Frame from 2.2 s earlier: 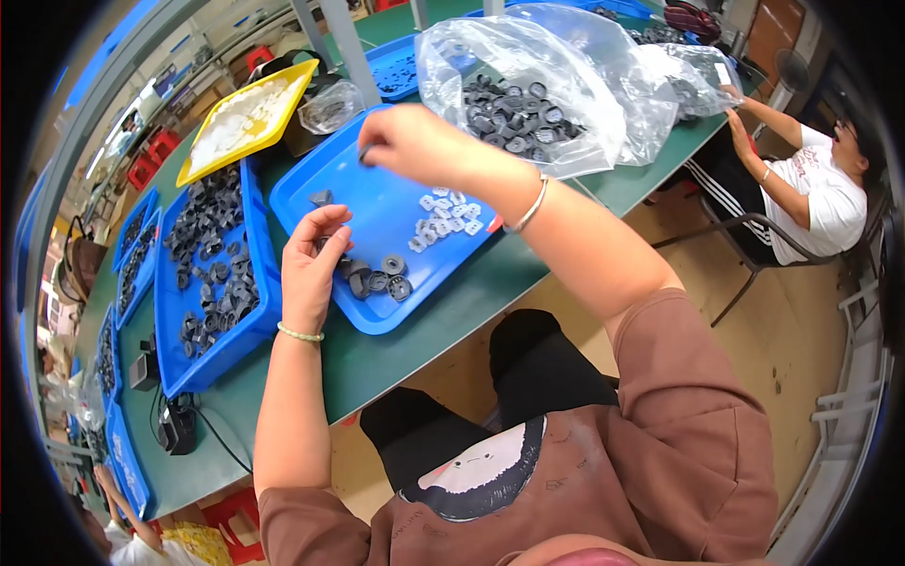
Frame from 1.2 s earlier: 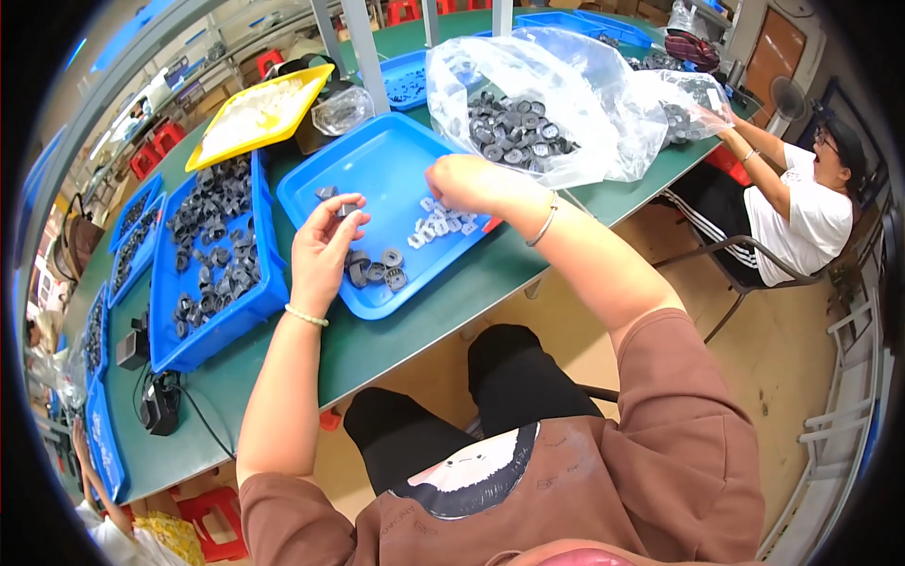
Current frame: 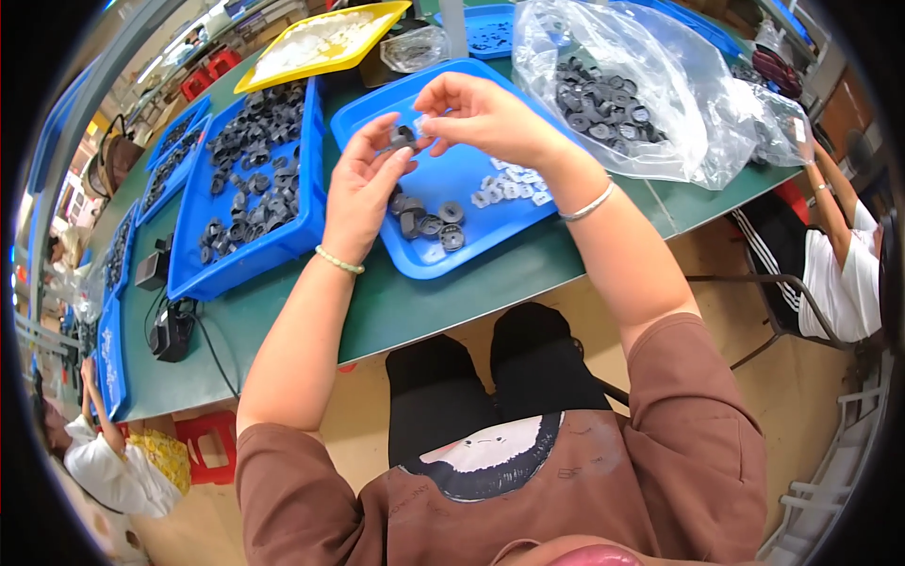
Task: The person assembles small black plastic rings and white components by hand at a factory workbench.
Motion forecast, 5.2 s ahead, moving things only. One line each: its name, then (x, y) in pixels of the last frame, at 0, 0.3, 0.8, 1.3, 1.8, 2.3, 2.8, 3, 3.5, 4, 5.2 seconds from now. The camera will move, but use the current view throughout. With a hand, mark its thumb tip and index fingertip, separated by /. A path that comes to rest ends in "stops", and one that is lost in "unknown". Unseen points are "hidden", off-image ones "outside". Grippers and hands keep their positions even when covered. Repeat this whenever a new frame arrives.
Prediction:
small white plastic insert: (421, 125) (398, 132) (407, 132) (401, 138) (407, 138) (406, 135) (407, 136) (400, 130) hidden hidden hidden
left hand: (404, 153)/(395, 120) (400, 159)/(393, 129) (399, 144)/(398, 121) (402, 147)/(406, 123) (399, 149)/(400, 125) (399, 149)/(404, 124) (401, 148)/(403, 127) (397, 144)/(399, 122) (406, 147)/(408, 124) (404, 151)/(404, 137) (412, 158)/(412, 140)
right hand: (421, 121)/(414, 112) (408, 136)/(406, 129) (413, 128)/(409, 121) (414, 135)/(407, 129) (418, 134)/(415, 131) (418, 131)/(415, 123) (412, 129)/(420, 120) (406, 129)/(413, 114) (412, 129)/(408, 121) (415, 151)/(418, 139) (424, 156)/(423, 143)

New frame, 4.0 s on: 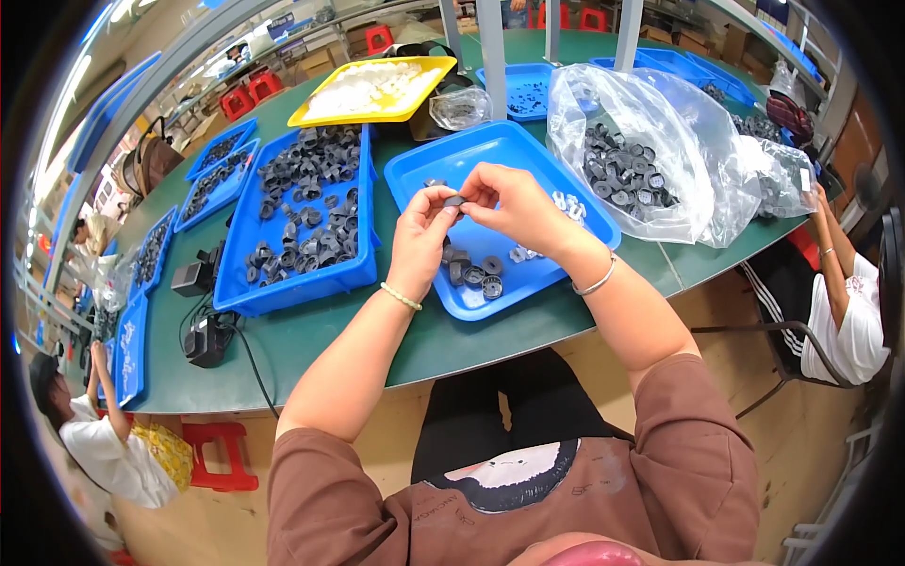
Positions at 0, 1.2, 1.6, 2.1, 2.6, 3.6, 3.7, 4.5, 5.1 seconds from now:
black plastic ring: (455, 202) (469, 202) (469, 200) (463, 195) (452, 202) (549, 109) (580, 100) hidden hidden
left hand: (455, 206)/(455, 194) (462, 213)/(462, 197) (461, 211)/(462, 195) (454, 201)/(452, 184) (450, 204)/(453, 183) (450, 209)/(444, 187) (451, 212)/(445, 190) (477, 248)/(475, 218) (475, 238)/(472, 202)
right hand: (466, 208)/(469, 198) (473, 213)/(472, 201) (470, 210)/(465, 197) (466, 197)/(459, 183) (456, 223)/(465, 194) (552, 122)/(555, 104) (572, 115)/(576, 99) (536, 214)/(525, 203) (475, 220)/(464, 208)

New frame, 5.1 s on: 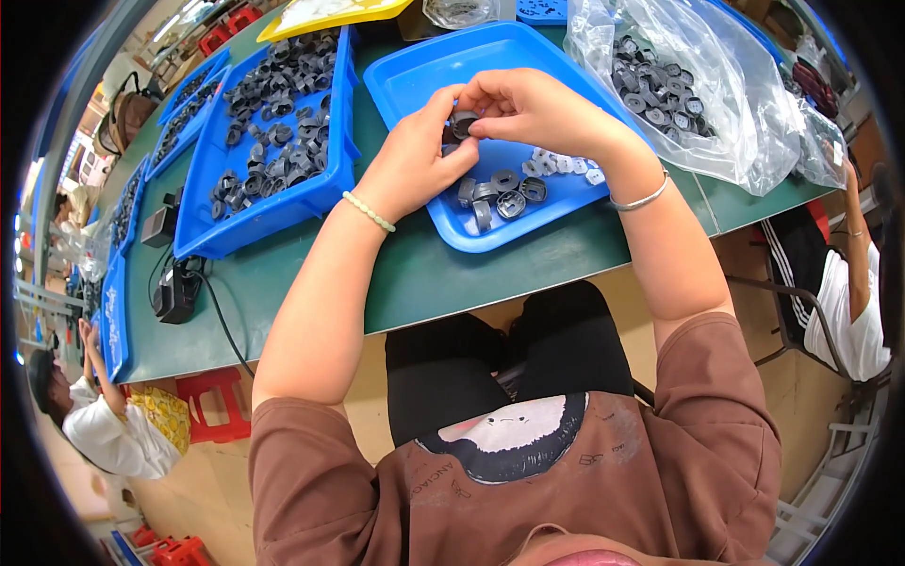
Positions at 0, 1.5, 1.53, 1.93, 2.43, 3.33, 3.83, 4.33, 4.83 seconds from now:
black plastic ring: (464, 125) (445, 98) (446, 97) (449, 100) stops
left hand: (478, 144)/(474, 102) (419, 79)/(463, 89) (423, 79)/(467, 90) (428, 80)/(465, 87) (436, 86)/(463, 83) (439, 89)/(464, 85) (447, 92)/(460, 83) (453, 97)/(455, 86) (453, 100)/(455, 87)
right hand: (479, 123)/(464, 108) (534, 109)/(530, 101) (528, 103)/(525, 98) (482, 76)/(479, 79) (482, 77)/(471, 67) (465, 92)/(474, 91) (464, 91)/(463, 78) (460, 97)/(457, 86) (465, 96)/(466, 85)

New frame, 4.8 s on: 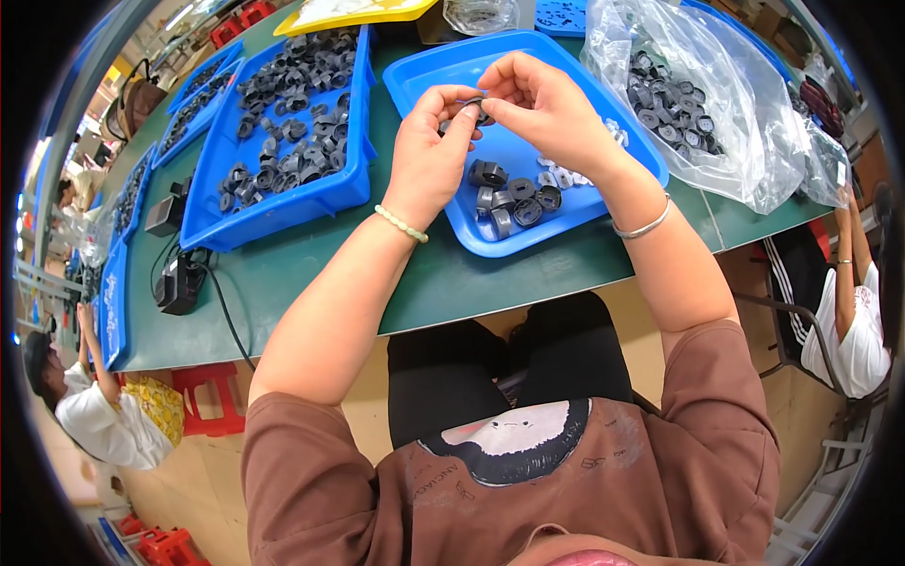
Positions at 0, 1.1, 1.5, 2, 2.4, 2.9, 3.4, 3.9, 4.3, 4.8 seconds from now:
black plastic ring: (475, 106) (479, 105) (466, 107) (481, 93) (583, 36) hidden hidden hidden hidden hidden
black plastic ring: (445, 127) (453, 136) (456, 140) (451, 140) (436, 125) (463, 112) (459, 103) (471, 101) (482, 106) (480, 108)
left hand: (474, 107)/(476, 94) (473, 108)/(470, 96) (462, 101)/(464, 87) (465, 98)/(463, 93) (469, 117)/(464, 93) (481, 122)/(480, 89) (450, 90)/(466, 86) (459, 98)/(475, 85) (465, 104)/(482, 89) (479, 109)/(488, 95)
right hand: (486, 104)/(488, 93) (487, 119)/(493, 98) (478, 126)/(488, 101) (501, 81)/(484, 83) (591, 53)/(590, 34) (545, 162)/(544, 151) (500, 92)/(496, 92) (499, 94)/(491, 87) (496, 100)/(496, 92) (492, 102)/(493, 90)

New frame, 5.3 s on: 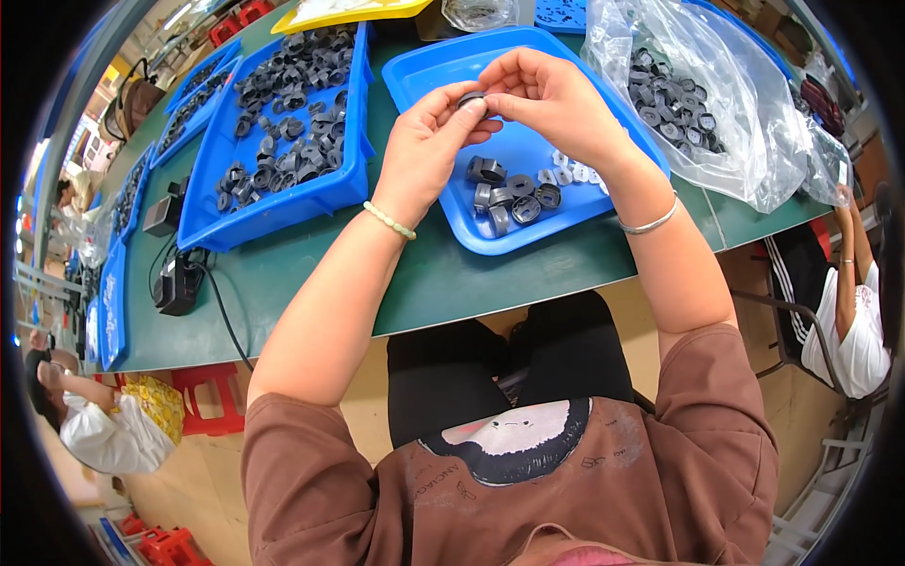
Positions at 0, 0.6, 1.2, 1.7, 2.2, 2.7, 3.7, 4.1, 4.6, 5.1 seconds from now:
black plastic ring: (472, 102) (485, 108) (476, 113) (667, 30) hidden hidden hidden hidden hidden hidden
handful of black plastic rings: hidden hidden (486, 170) (486, 170) (491, 176) (456, 140) (481, 131) (480, 137) (480, 137) (480, 147)
left hand: (476, 103)/(485, 90) (467, 103)/(479, 94) (468, 108)/(470, 89) (508, 168)/(511, 137) (522, 195)/(520, 173) (453, 92)/(473, 97) (509, 119)/(504, 109) (516, 124)/(508, 114) stops
right hand: (489, 99)/(484, 84) (490, 96)/(488, 87) (482, 128)/(494, 100) (641, 31)/(648, 19) (569, 160)/(569, 147) (506, 102)/(505, 91) (502, 78)/(504, 68) (499, 79)/(502, 70) (503, 77)/(503, 68) (504, 86)/(503, 75)

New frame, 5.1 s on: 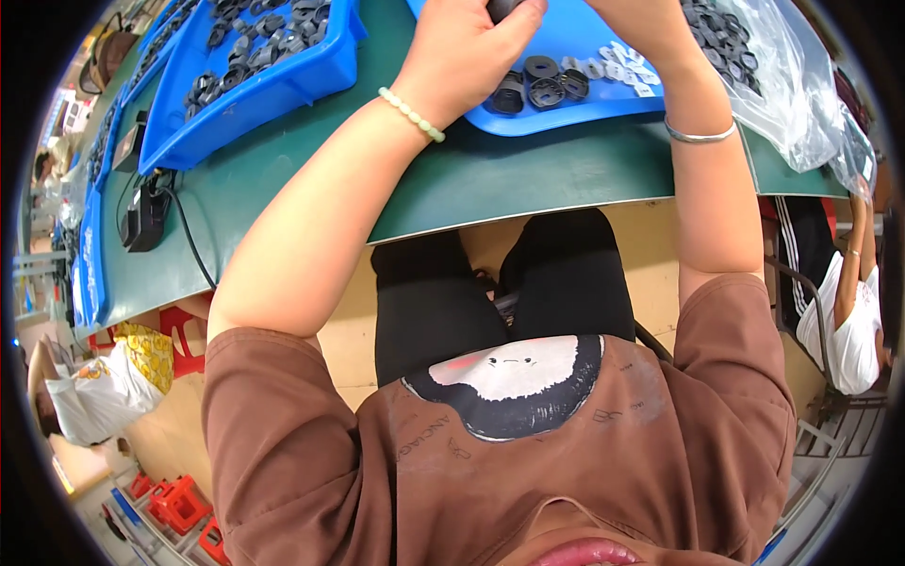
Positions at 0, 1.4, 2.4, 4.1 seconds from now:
handful of black plastic rings: (503, 7) outside outside outside
left hand: outside outside (527, 26)/outside outside

